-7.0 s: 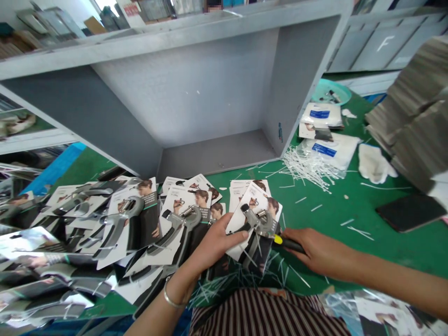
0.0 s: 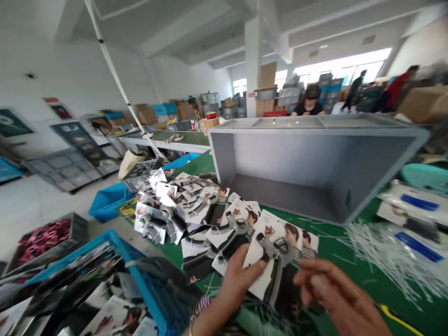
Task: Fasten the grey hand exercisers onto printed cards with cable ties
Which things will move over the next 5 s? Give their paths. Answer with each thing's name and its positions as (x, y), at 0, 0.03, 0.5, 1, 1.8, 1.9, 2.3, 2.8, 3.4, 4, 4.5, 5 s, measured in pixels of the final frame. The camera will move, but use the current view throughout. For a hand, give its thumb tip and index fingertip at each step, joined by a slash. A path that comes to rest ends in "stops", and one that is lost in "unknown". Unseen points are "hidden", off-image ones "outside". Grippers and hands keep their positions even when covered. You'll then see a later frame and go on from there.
yellow-handled cutting pliers: (393, 318) (393, 318) (393, 318) (393, 318) (393, 318) (393, 318) (393, 318) (393, 318) (393, 318) (393, 318) (393, 318) outside
grey hand exerciser on printed card: (274, 259) (269, 258) (239, 247) (233, 250) (244, 239) (249, 238) (292, 237) (323, 256) stops
grey hand exerciser on printed card: hidden hidden hidden hidden hidden hidden (248, 207) (248, 207) (260, 182) (269, 284) (270, 254) (265, 250)
left hand: (265, 261)/(261, 250) (259, 257)/(255, 247) (196, 209)/(197, 211) (205, 210)/(206, 207) (204, 211)/(203, 211) (202, 213)/(200, 210) (175, 225)/(172, 219) (235, 221)/(229, 202) (230, 211)/(227, 203) (264, 272)/(273, 273) (263, 250)/(262, 240) (258, 246)/(257, 232)
right hand: (311, 265)/(296, 251) (311, 265)/(296, 251) (248, 238)/(255, 225) (245, 235)/(261, 224) (263, 226)/(261, 226) (274, 222)/(272, 222) (307, 217)/(305, 216) (269, 214)/(266, 214) (268, 176)/(270, 181) (280, 273)/(271, 271) (336, 306)/(340, 279) outside

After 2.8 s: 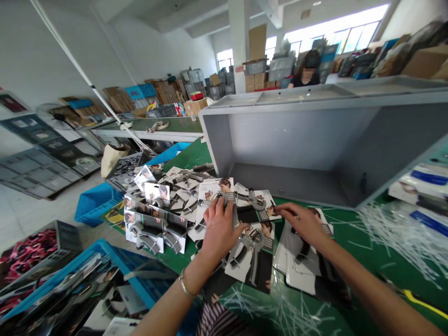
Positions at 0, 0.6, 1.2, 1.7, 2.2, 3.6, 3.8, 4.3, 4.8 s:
yellow-handled cutting pliers: (414, 298) (414, 298) (414, 298) (414, 298) outside (325, 320) outside (309, 331) (303, 324)
grey hand exerciser on printed card: (255, 203) (270, 175) (298, 299) (292, 261) (286, 256) (287, 274) (278, 247) (285, 243) (282, 238)
left hand: (243, 222)/(234, 201) (236, 212)/(232, 201) (290, 285)/(296, 279) (284, 257)/(277, 241) (277, 252)/(271, 232) (281, 262)/(281, 252) (267, 242)/(262, 228) (270, 242)/(269, 234) (280, 242)/(269, 227)
right hand: (281, 210)/(276, 208) (280, 167)/(282, 173) (307, 282)/(295, 280) (369, 309)/(371, 279) outside/(436, 326) outside/(320, 325) outside outside (303, 331)/outside

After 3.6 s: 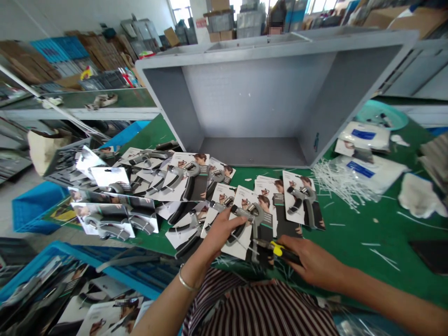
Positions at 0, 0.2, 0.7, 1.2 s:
yellow-handled cutting pliers: (280, 250) (282, 266) (265, 259) (263, 256)
grey hand exerciser on printed card: (251, 224) (242, 204) (247, 199) (246, 195)
left hand: (245, 216)/(247, 209) (233, 202)/(230, 192) (234, 201)/(235, 196) (244, 199)/(235, 189)
right hand: (284, 261)/(278, 254) (284, 272)/(267, 269) (269, 262)/(251, 271) (262, 260)/(255, 268)

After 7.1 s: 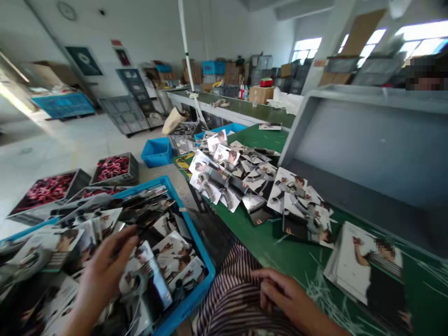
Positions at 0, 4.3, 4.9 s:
bunch of carded hand exercisers: hidden (183, 261) (113, 289)
right hand: (260, 282)/(250, 273) (190, 208)/(187, 212) (166, 300)/(152, 284)

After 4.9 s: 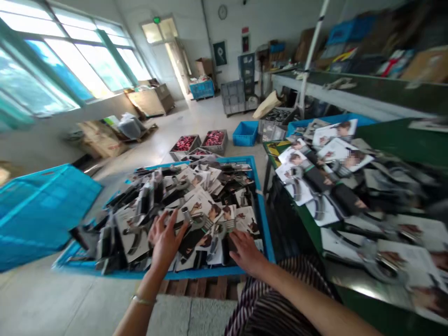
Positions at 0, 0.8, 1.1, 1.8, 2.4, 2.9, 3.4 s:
grey hand exerciser on printed card: hidden hidden hidden hidden (301, 175) (309, 172) (344, 223)
left hand: (184, 226)/(175, 213) (233, 228)/(232, 218) (233, 226)/(233, 217) (230, 225)/(233, 218) (239, 218)/(239, 211) (297, 183)/(292, 176) (324, 228)/(321, 213)
right hand: (233, 255)/(228, 236) (383, 310)/(369, 297) unknown

